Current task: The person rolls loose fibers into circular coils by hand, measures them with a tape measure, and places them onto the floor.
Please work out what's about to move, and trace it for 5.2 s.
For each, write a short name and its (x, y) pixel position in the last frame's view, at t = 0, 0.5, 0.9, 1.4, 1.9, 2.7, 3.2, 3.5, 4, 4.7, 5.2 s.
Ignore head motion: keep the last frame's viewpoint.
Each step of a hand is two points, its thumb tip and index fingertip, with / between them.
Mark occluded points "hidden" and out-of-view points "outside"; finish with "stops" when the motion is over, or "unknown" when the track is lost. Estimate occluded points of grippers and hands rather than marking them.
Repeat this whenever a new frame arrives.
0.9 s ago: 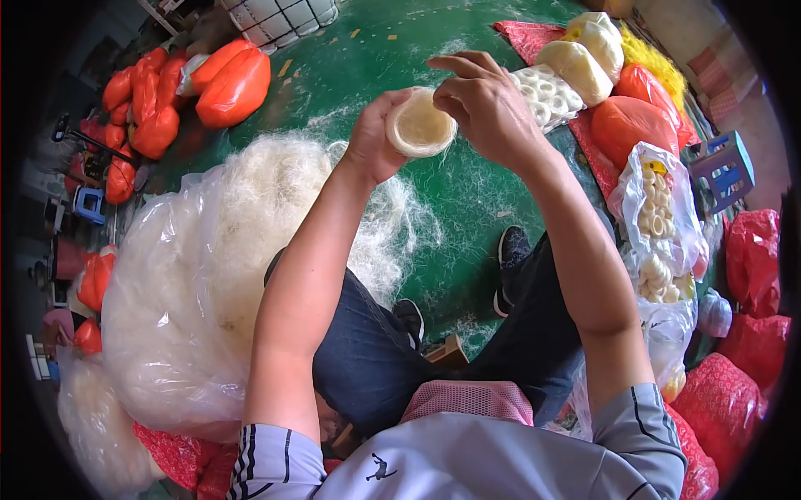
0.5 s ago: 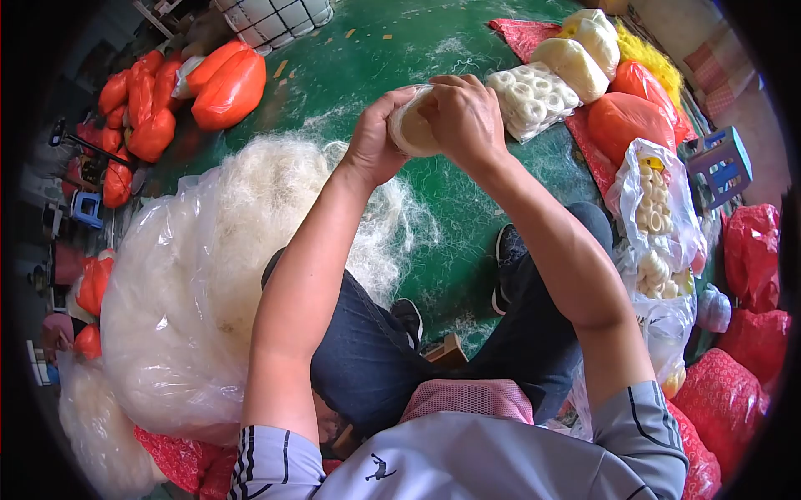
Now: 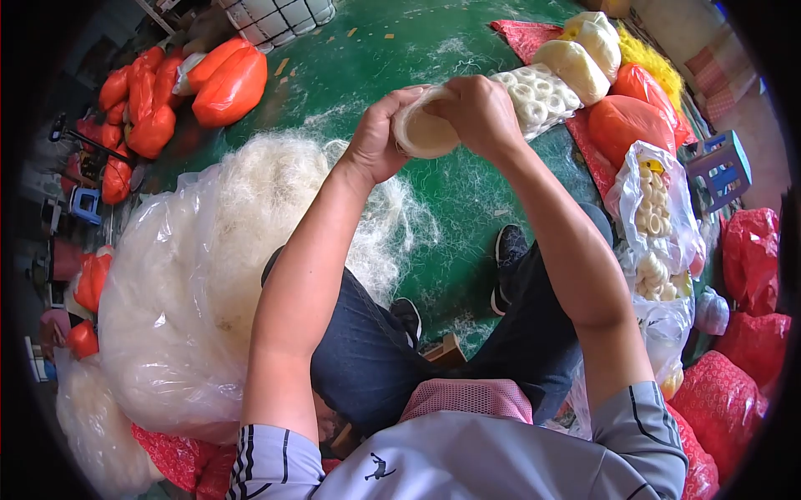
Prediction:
cream cup-shaped fiber coil: (425, 122) (430, 131) (427, 121) (466, 117) (588, 265) (573, 281) stops
red and black tape measure: hidden hidden hidden hidden (517, 382) (517, 382) (517, 382) (517, 382) (515, 374) (573, 314) (570, 311)
left hand: (410, 83)/(439, 89) (427, 118)/(441, 108) (421, 112)/(428, 104) (454, 109)/(453, 99) (377, 137)/(373, 122) (387, 145)/(378, 133) (389, 145)/(380, 133) (393, 143)/(386, 129) (386, 146)/(378, 135) (390, 148)/(382, 136) (392, 150)/(383, 137)
right hand: (435, 104)/(448, 95) (437, 112)/(448, 109) (436, 115)/(453, 100) (493, 116)/(493, 124) (588, 274)/(586, 279) (577, 292)/(583, 296) (578, 276)/(578, 275) (555, 341)/(556, 343) (509, 374)/(520, 379) (564, 316)/(573, 317) (562, 314)/(572, 314)

